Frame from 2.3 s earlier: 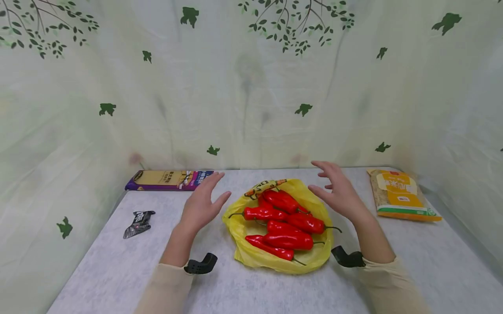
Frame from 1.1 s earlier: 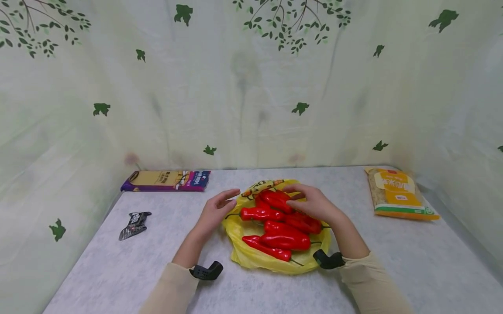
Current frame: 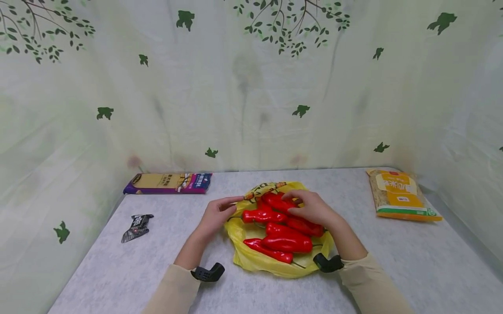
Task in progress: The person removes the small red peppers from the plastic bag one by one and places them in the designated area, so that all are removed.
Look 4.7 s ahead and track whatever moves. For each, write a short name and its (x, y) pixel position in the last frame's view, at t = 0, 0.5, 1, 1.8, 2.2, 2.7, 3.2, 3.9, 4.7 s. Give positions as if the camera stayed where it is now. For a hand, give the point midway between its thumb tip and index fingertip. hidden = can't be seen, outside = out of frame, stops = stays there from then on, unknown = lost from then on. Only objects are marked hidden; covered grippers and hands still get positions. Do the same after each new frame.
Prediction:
red pepper: (278, 201) (281, 201) (286, 196) (312, 173) (324, 173) (330, 182) (334, 187) (331, 190) (327, 191)
right hand: (277, 206) (283, 199) (292, 192) (318, 172) (328, 172) (332, 180) (336, 186) (327, 193) (323, 177)

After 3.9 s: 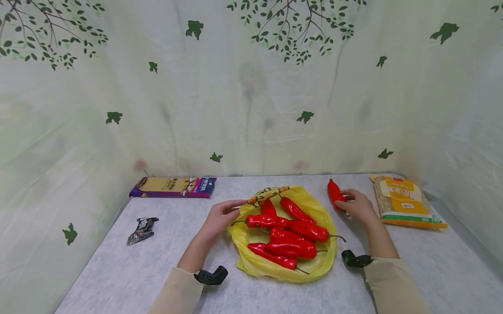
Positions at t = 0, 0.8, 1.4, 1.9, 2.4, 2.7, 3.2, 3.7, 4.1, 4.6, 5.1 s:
red pepper: (267, 222) (267, 222) (267, 222) (267, 222) (267, 222) (267, 222) (267, 222) (269, 221) (272, 217) (284, 195) (296, 182)
right hand: (331, 198) (328, 182) (305, 182) (276, 204) (267, 216) (265, 219) (265, 222) (266, 222) (271, 217) (283, 199) (296, 186)

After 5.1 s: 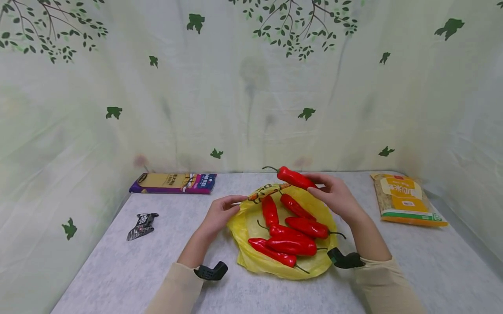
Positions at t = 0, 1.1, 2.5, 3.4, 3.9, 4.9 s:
red pepper: (296, 179) (330, 163) (357, 183) (349, 190) stops
right hand: (297, 183) (330, 166) (356, 179) (345, 194) (345, 197) (333, 181)

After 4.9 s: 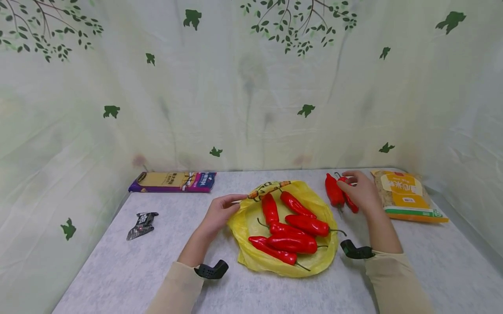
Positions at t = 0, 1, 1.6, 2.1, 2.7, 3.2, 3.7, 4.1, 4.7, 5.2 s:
red pepper: (308, 225) (308, 225) (308, 225) (308, 225) (305, 225) (305, 225) (305, 223) (303, 210) (310, 193) (319, 180)
right hand: (333, 179) (301, 209) (298, 216) (295, 220) (295, 223) (295, 224) (296, 222) (298, 210) (303, 194) (312, 179)

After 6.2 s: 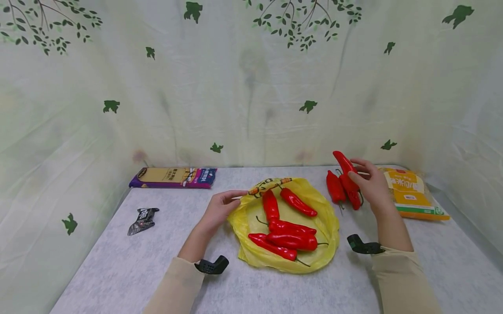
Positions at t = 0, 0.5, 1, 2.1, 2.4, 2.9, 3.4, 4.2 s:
red pepper: (347, 169) (354, 173) (361, 178) (360, 186) stops
right hand: (342, 164) (347, 169) (354, 174) (352, 185) (352, 184) (350, 175) (336, 166) (302, 179)

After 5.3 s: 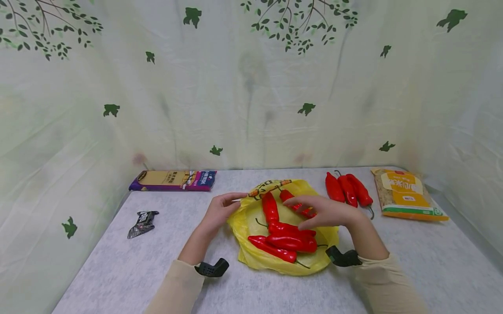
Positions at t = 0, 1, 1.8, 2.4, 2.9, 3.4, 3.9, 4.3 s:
red pepper: (292, 242) (292, 243) (292, 235) (290, 231) (289, 224) (293, 215) (302, 205) (319, 194)
right hand: (283, 218) (279, 235) (282, 236) (281, 231) (278, 223) (281, 215) (290, 204) (307, 193)

